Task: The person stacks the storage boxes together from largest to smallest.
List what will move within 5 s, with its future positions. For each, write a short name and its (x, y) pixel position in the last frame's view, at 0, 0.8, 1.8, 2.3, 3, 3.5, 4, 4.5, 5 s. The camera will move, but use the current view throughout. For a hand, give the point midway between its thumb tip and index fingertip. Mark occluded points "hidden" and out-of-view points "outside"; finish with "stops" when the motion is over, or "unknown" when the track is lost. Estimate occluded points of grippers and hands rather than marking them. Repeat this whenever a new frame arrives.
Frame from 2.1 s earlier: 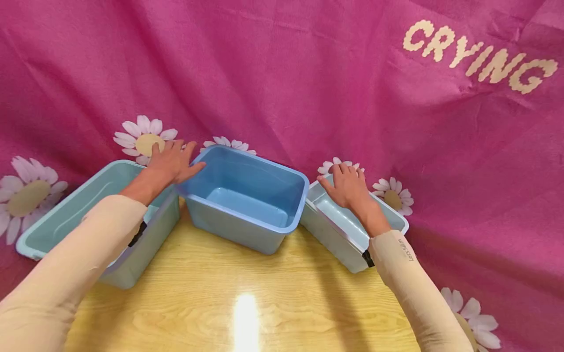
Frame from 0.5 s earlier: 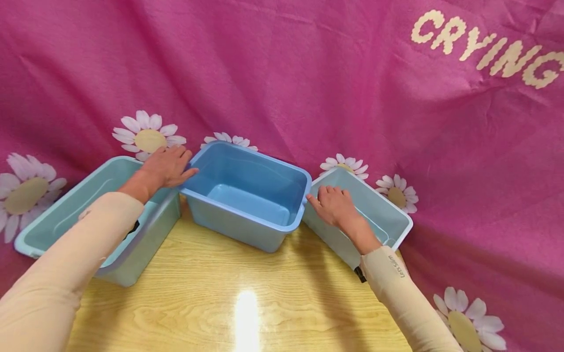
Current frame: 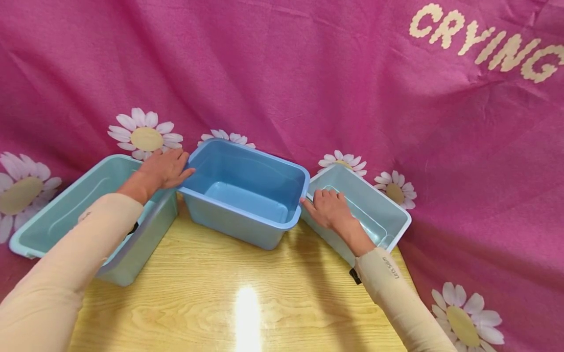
blue plastic storage box: (243, 194) (243, 194) (243, 192) (241, 196) (237, 204) (238, 209) (241, 214) (245, 220) (246, 224)
left hand: (197, 166) (190, 172) (191, 173) (189, 178) (183, 190) (181, 197) (181, 206) (183, 214) (181, 224)
right hand: (312, 201) (304, 205) (305, 203) (307, 204) (307, 209) (310, 212) (315, 217) (318, 221) (321, 226)

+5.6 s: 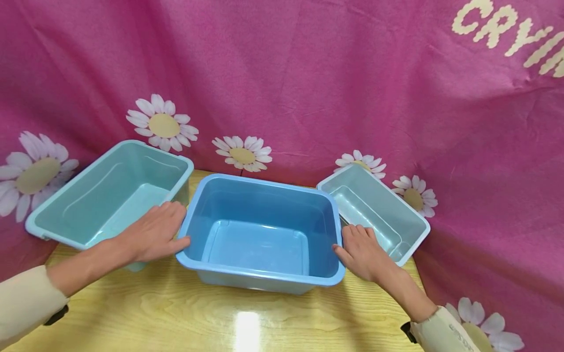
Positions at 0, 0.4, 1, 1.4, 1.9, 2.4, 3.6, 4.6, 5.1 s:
blue plastic storage box: (260, 234) (262, 238) (262, 244) stops
left hand: (193, 229) (192, 235) (192, 242) (192, 244) (194, 245) (193, 245) (240, 195) (283, 170) (299, 164)
right hand: (339, 239) (341, 247) (341, 252) (341, 255) (342, 256) (341, 254) (355, 245) (378, 244) (389, 248)

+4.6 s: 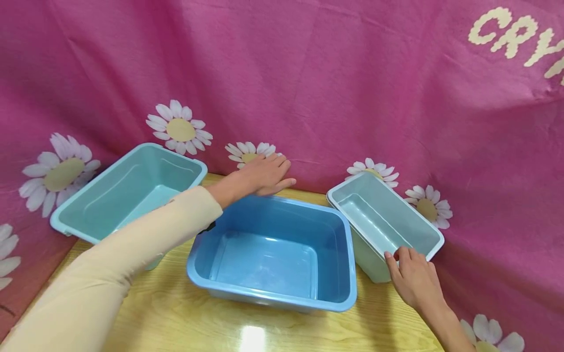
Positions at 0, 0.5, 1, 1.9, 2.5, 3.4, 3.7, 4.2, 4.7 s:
left hand: (295, 175) (311, 170) (323, 172) (328, 181) (335, 190) stops
right hand: (389, 253) (401, 258) (409, 262) (417, 267) stops

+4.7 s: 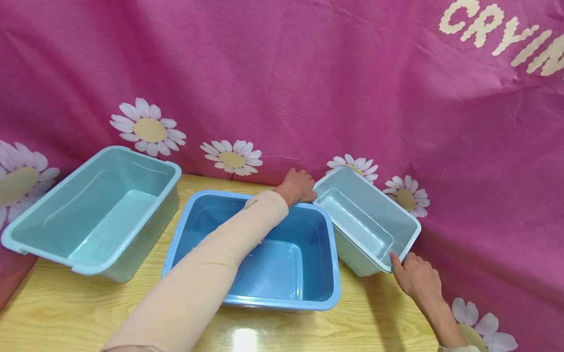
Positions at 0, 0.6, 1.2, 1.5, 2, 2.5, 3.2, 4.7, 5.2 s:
small pale gray-blue storage box: (366, 220) (366, 220) (366, 220) (366, 220) (366, 220) (366, 220) (366, 220) (359, 169) (347, 166)
left hand: (315, 190) (316, 189) (316, 185) (317, 181) (316, 174) (315, 168) (311, 162) (294, 156) (277, 160)
right hand: (398, 257) (398, 257) (401, 256) (403, 252) (408, 243) (411, 235) (413, 228) (422, 207) (413, 205)

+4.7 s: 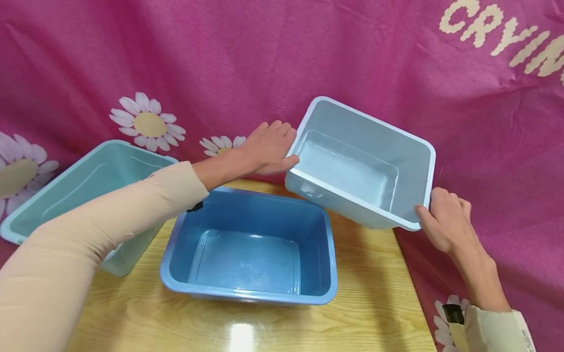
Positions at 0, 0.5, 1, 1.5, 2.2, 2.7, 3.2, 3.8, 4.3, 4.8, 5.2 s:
small pale gray-blue storage box: (360, 165) (349, 161) (335, 162) (317, 167) (301, 183) (285, 195) (276, 206) (270, 215) (267, 221) (264, 225) (262, 229)
left hand: (294, 152) (278, 157) (260, 163) (242, 169) (215, 191) (198, 206) (191, 217) (191, 223) (191, 229) (190, 233) (190, 237)
right hand: (420, 204) (411, 202) (399, 199) (391, 200) (383, 214) (373, 224) (364, 232) (355, 239) (349, 242) (345, 245) (343, 248)

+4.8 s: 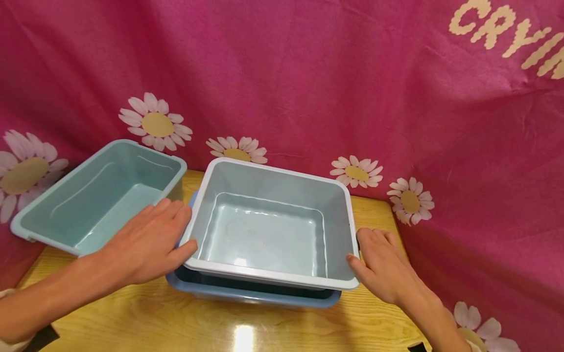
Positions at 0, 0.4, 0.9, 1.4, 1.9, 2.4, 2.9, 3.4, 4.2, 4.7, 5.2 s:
small pale gray-blue storage box: (271, 225) (269, 229) (268, 232) (264, 234) (261, 237) (261, 238) (259, 240) stops
left hand: (196, 232) (196, 236) (197, 238) (195, 241) (193, 243) (192, 246) (190, 248) (191, 250) (195, 250) (195, 252) (179, 250)
right hand: (351, 247) (348, 250) (345, 253) (341, 253) (336, 255) (333, 256) (332, 260) (331, 261) (330, 260) (329, 262) (330, 248)

